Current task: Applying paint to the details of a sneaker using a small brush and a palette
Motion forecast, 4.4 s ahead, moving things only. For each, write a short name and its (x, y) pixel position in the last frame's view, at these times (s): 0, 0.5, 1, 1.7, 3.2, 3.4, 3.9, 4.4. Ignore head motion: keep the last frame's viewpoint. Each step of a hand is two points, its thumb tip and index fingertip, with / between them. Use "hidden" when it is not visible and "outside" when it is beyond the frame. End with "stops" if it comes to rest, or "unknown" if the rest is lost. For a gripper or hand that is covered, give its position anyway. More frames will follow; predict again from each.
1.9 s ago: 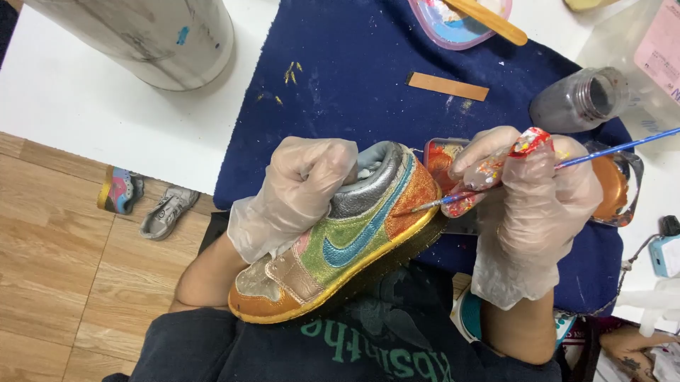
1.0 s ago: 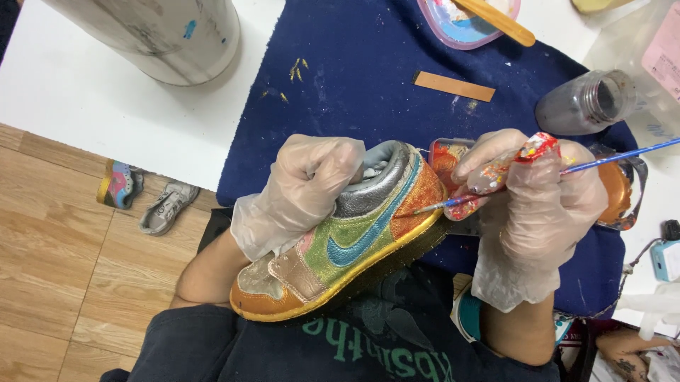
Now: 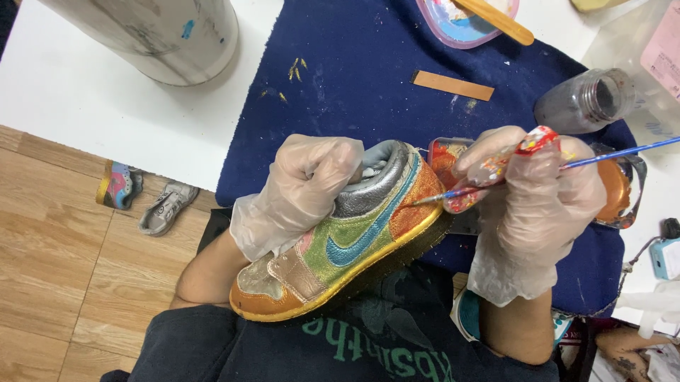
thin blue paintbrush: (542, 172) (548, 171) (550, 173) (554, 177) (553, 170) (554, 171) (553, 172) (574, 159)
right hand: (536, 148)/(515, 171) (557, 135)/(497, 176) (563, 137)/(503, 182) (567, 162)/(531, 167) (562, 157)/(534, 159) (575, 156)/(542, 155) (562, 157)/(530, 163) (586, 125)/(567, 140)

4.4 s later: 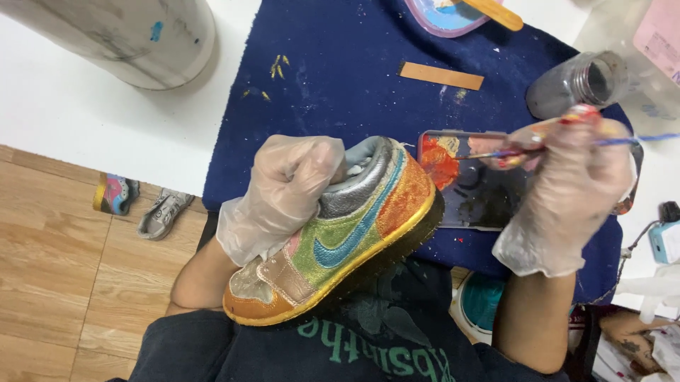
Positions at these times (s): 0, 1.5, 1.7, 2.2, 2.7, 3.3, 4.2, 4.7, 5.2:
multicolored painted sneaker: (334, 235) (336, 233) (334, 233) (333, 234) (333, 234) (333, 233) (334, 233) (334, 265) (337, 270)
thin blue paintbrush: (563, 147) (540, 148) (536, 148) (536, 150) (534, 147) (540, 148) (544, 143) (616, 170) (583, 174)
left hand: (333, 146)/(308, 191) (334, 146)/(316, 192) (330, 146)/(311, 190) (332, 148)/(313, 193) (333, 146)/(311, 192) (332, 146)/(312, 192) (331, 145)/(315, 194) (309, 230)/(295, 246) (311, 241)/(299, 256)
right hand: (574, 113)/(556, 129) (552, 112)/(519, 149) (544, 108)/(505, 152) (539, 114)/(506, 167) (540, 104)/(487, 151) (549, 108)/(508, 154) (543, 98)/(519, 147) (670, 153)/(641, 167) (628, 141)/(586, 165)

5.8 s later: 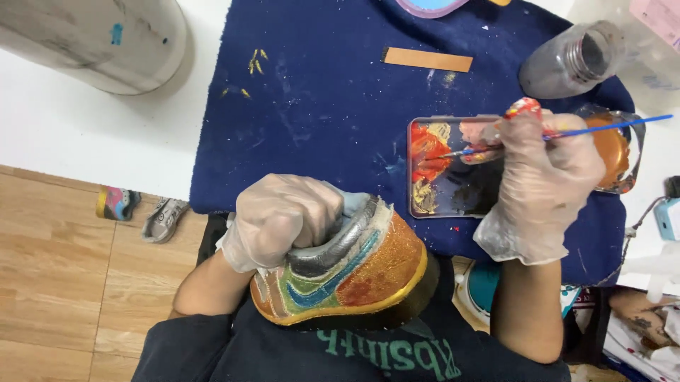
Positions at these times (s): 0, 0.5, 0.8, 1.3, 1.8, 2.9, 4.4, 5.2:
multicolored painted sneaker: (342, 265) (336, 265) (329, 268) (327, 269) (328, 268) (330, 269) (344, 270) (336, 270)
thin blue paintbrush: (546, 138) (528, 125) (558, 143) (525, 202) (511, 198) (565, 161) (519, 118) (536, 205)
left hand: (294, 214)/(289, 243) (313, 204)/(302, 236) (315, 204)/(301, 236) (318, 207)/(305, 239) (318, 207)/(303, 238) (313, 208)/(304, 239) (314, 217)/(305, 244) (315, 213)/(308, 246)
right hand: (520, 111)/(524, 128) (497, 99)/(485, 125) (588, 98)/(551, 120) (536, 183)/(517, 178) (504, 178)/(498, 174) (606, 116)/(567, 156) (482, 97)/(474, 121) (529, 197)/(538, 177)

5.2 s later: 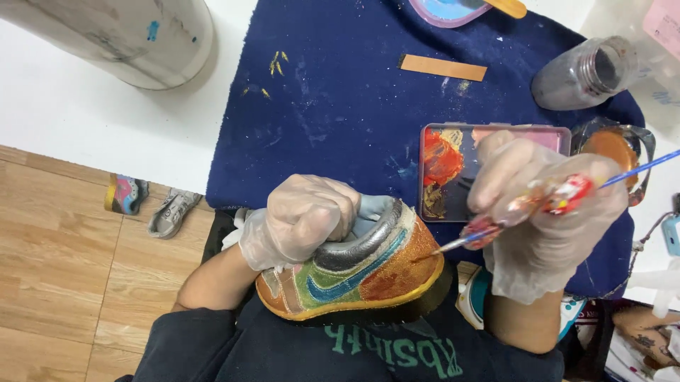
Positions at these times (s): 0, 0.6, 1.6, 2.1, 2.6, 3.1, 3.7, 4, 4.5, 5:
thin blue paintbrush: (552, 204) (538, 186) (535, 194) (542, 191) (547, 139) (533, 138) (544, 199) (530, 200) (525, 202) (539, 195)
left hand: (335, 206)/(324, 239) (333, 208)/(321, 239) (333, 206)/(322, 239) (334, 207)/(322, 238) (335, 215)/(324, 244) (337, 241)/(312, 253) (339, 236)/(312, 251) (339, 233)/(309, 248) stops
right hand: (546, 197)/(556, 177) (543, 174)/(531, 175) (515, 191)/(510, 194) (535, 179)/(527, 171) (510, 108)/(512, 124) (495, 117)/(497, 135) (520, 198)/(526, 195) (517, 196)/(509, 197) (497, 203)/(508, 203) (530, 194)/(532, 177)

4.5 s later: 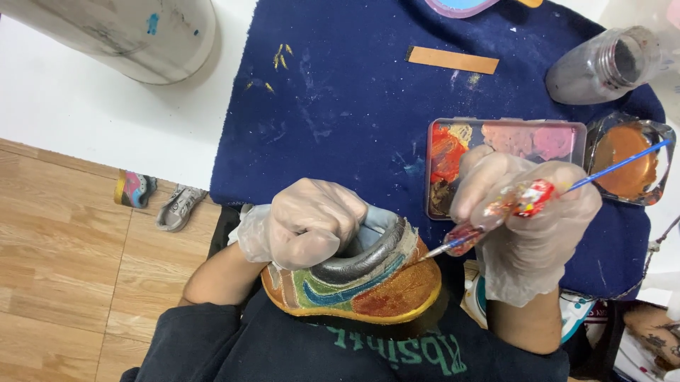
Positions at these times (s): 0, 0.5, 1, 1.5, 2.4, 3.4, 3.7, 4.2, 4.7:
thin blue paintbrush: (538, 205) (553, 197) (551, 175) (542, 186) (518, 189) (523, 185) (534, 183) (584, 219) (553, 226)
right hand: (508, 205)/(519, 205) (543, 195)/(546, 177) (520, 147)/(519, 155) (513, 160)/(495, 164) (477, 165)/(473, 164) (485, 154)/(487, 165) (498, 158)/(489, 165) (597, 224)/(563, 212) (549, 232)/(513, 229)

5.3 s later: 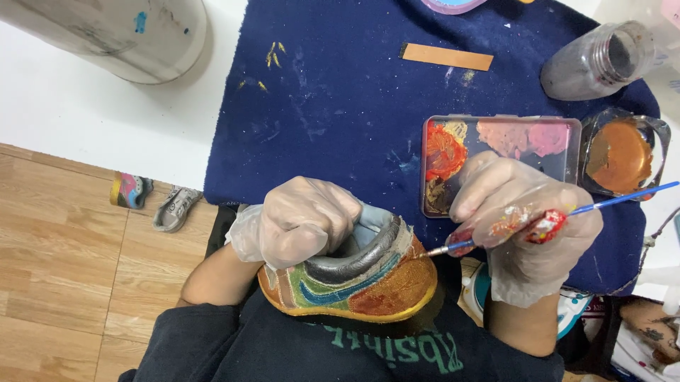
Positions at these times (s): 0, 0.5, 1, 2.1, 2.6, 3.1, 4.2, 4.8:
thin blue paintbrush: (544, 221) (544, 221) (543, 222) (550, 212) (549, 215) (537, 160) (538, 165) (532, 167)
right hand: (532, 225)/(496, 231) (530, 221)/(509, 218) (524, 219)/(503, 223) (531, 213)/(521, 215) (521, 219)/(499, 222) (505, 128)/(491, 140) (506, 132)/(490, 143) (499, 136)/(480, 145)

